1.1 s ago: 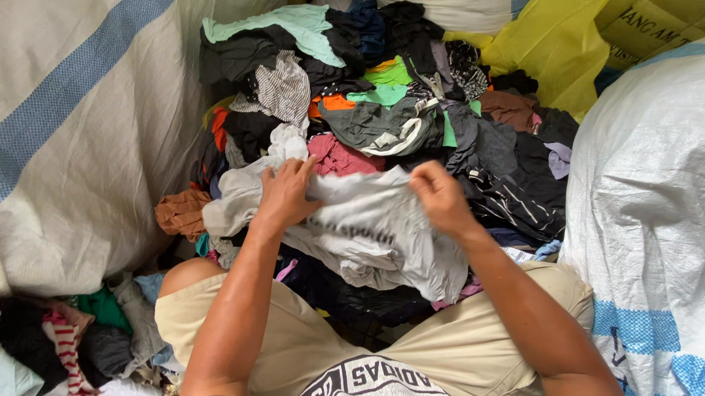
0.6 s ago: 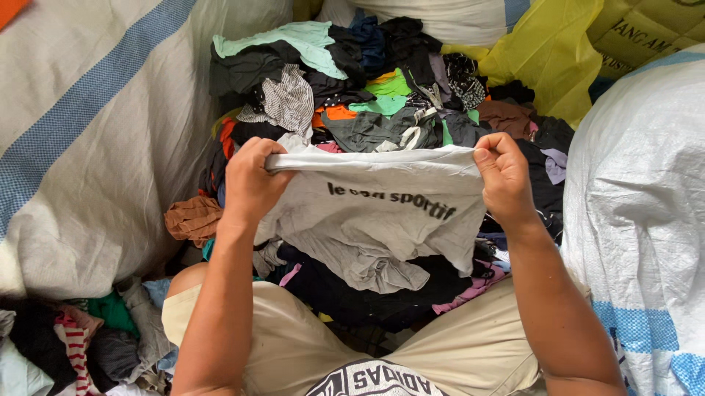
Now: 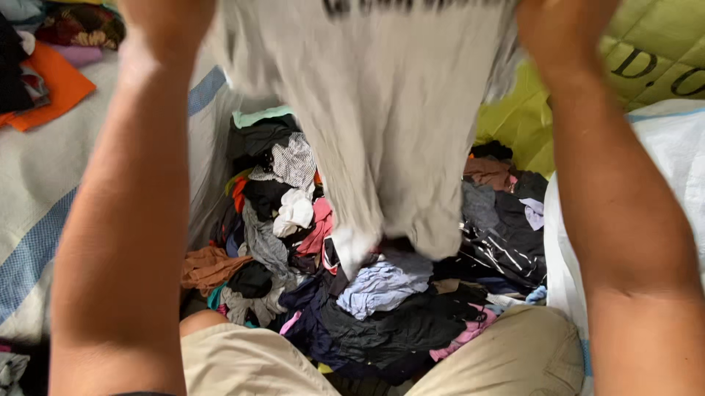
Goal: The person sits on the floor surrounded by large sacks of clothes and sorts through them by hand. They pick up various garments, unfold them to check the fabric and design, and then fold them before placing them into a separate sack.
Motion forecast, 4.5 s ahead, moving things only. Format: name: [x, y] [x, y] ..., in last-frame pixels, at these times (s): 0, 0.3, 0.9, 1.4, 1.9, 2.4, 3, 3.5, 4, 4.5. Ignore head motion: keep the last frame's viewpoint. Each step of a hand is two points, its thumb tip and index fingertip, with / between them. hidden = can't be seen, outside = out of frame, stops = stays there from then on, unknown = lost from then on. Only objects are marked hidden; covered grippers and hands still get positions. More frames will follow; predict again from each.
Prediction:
light grey Le Coq Sportif T-shirt: [380, 110] [406, 75] [360, 196] [362, 197] [363, 196] [361, 194] [361, 193] [361, 193] [367, 194] [365, 226]
left hand: [202, 31]/[197, 23] [160, 62]/[165, 65] [305, 277]/[295, 264] [321, 271]/[319, 271] [325, 263]/[321, 265] [324, 251]/[321, 253] [345, 268]/[344, 266] [359, 272]/[353, 262] [305, 241]/[316, 228] [319, 247]/[310, 230]
right hand: [524, 19]/[525, 13] [591, 77]/[593, 57] [416, 281]/[417, 270] [392, 286]/[410, 286] [390, 271]/[393, 269] [398, 268]/[386, 260] [404, 270]/[393, 269] [402, 266]/[394, 270] [402, 295]/[380, 280] [408, 241]/[411, 230]

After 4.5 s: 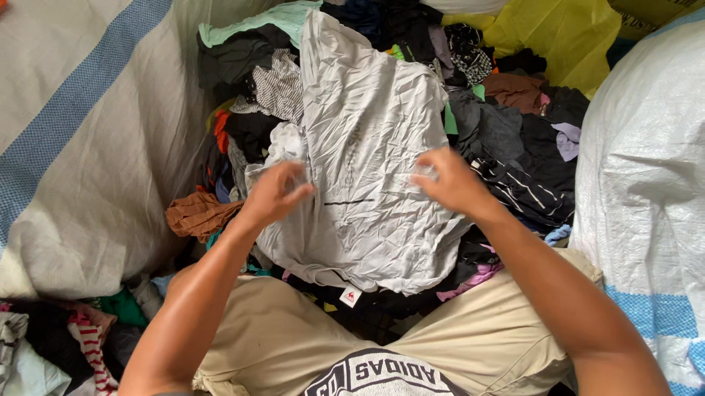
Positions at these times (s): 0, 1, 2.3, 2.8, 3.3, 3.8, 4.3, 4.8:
light grey Le Coq Sportif T-shirt: [363, 171] [374, 186] [359, 219] [362, 150] outside [357, 111] [356, 115] [361, 117]
left hand: [312, 196]/[302, 176] [304, 191]/[281, 184] [359, 246]/[355, 203] [207, 72]/[175, 68] outside [290, 236]/[280, 219] [279, 194]/[270, 177] [240, 201]/[246, 194]
right hand: [413, 186]/[418, 173] [441, 172]/[457, 157] [395, 259]/[397, 244] [551, 115]/[556, 90] outside [465, 205]/[467, 192] [465, 195]/[469, 182] [532, 199]/[518, 198]

